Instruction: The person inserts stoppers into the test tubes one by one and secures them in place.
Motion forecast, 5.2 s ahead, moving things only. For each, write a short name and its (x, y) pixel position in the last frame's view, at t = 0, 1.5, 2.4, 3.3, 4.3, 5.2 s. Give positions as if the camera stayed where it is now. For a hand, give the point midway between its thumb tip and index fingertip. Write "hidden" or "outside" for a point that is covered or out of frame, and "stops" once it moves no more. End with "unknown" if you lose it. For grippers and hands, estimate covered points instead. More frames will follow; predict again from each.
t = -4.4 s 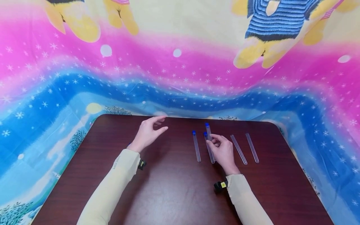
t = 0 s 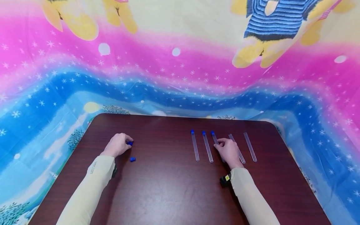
small blue stopper: (130, 143) (133, 141) (137, 139) (139, 138) (143, 139) (143, 140)
left hand: (133, 144) (135, 142) (139, 140) (142, 139) (146, 139) (147, 140)
right hand: (218, 143) (217, 143) (221, 139) (231, 138) (238, 145) (237, 147)

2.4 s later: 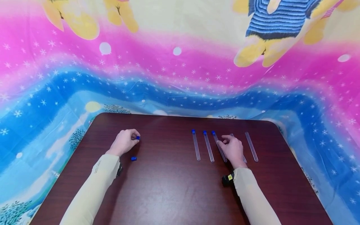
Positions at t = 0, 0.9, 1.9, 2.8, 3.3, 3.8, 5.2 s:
clear test tube: (244, 157) (244, 157) (237, 148) (238, 148) (237, 147) (235, 146) (231, 143)
small blue stopper: (138, 138) (140, 138) (144, 139) (144, 139) (145, 139) (145, 138) (149, 136)
left hand: (140, 139) (143, 139) (147, 139) (148, 140) (148, 140) (149, 139) (152, 137)
right hand: (222, 139) (232, 138) (239, 145) (238, 147) (238, 146) (238, 144) (233, 137)

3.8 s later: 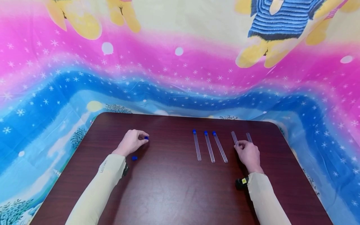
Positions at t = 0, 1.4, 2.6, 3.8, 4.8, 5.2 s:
clear test tube: (237, 146) (233, 142) (228, 140) (224, 140) (213, 142) (210, 143)
small blue stopper: (146, 138) (150, 136) (154, 132) (159, 130) (162, 129) (165, 127)
left hand: (150, 139) (153, 137) (157, 134) (161, 129) (165, 126) (167, 125)
right hand: (239, 144) (234, 137) (230, 137) (223, 137) (212, 139) (209, 140)

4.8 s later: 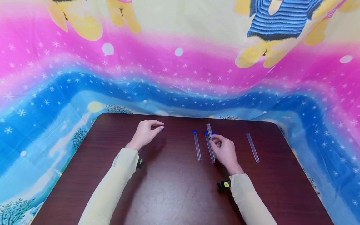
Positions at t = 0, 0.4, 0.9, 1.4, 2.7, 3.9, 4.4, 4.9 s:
clear test tube: (212, 140) (209, 141) (205, 142) (201, 143) (192, 145) (189, 144) stops
small blue stopper: (163, 129) (165, 127) (169, 127) (173, 126) (182, 125) stops
left hand: (165, 126) (168, 125) (172, 124) (175, 124) (184, 123) (187, 126) stops
right hand: (213, 139) (210, 140) (206, 141) (202, 144) (193, 147) (190, 146) stops

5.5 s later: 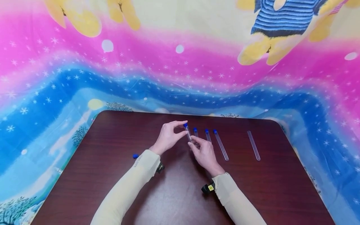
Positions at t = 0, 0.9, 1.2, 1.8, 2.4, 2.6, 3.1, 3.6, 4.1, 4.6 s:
clear test tube: (191, 140) (192, 137) (192, 136) (197, 134) (202, 134) (204, 135) (207, 135) (212, 136) (216, 136) (219, 137)
small blue stopper: (186, 125) (187, 123) (186, 121) (193, 118) (198, 118) (200, 118) (204, 119) (209, 120) (213, 119) (216, 122)
left hand: (189, 126) (191, 125) (190, 123) (182, 120) (175, 122) (173, 122) (167, 123) (161, 127) (157, 129) (154, 133)
right hand: (190, 140) (191, 138) (191, 136) (196, 134) (202, 134) (204, 134) (208, 134) (212, 135) (216, 135) (219, 136)

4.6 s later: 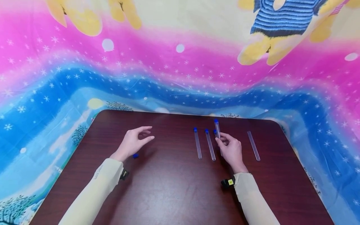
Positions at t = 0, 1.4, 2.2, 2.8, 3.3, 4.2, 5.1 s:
clear test tube: (219, 137) (230, 140) (233, 142) (233, 143) stops
small blue stopper: (216, 122) (227, 124) (228, 127) (227, 128) (226, 131) stops
small blue stopper: (136, 156) hidden (135, 153) (138, 151) (139, 150) (139, 147) (142, 142)
left hand: (154, 133) (140, 153) (137, 155) (141, 153) (143, 148) (141, 149) (145, 144)
right hand: (219, 136) (231, 137) (234, 140) (233, 142) (233, 143) (234, 141) (241, 138)

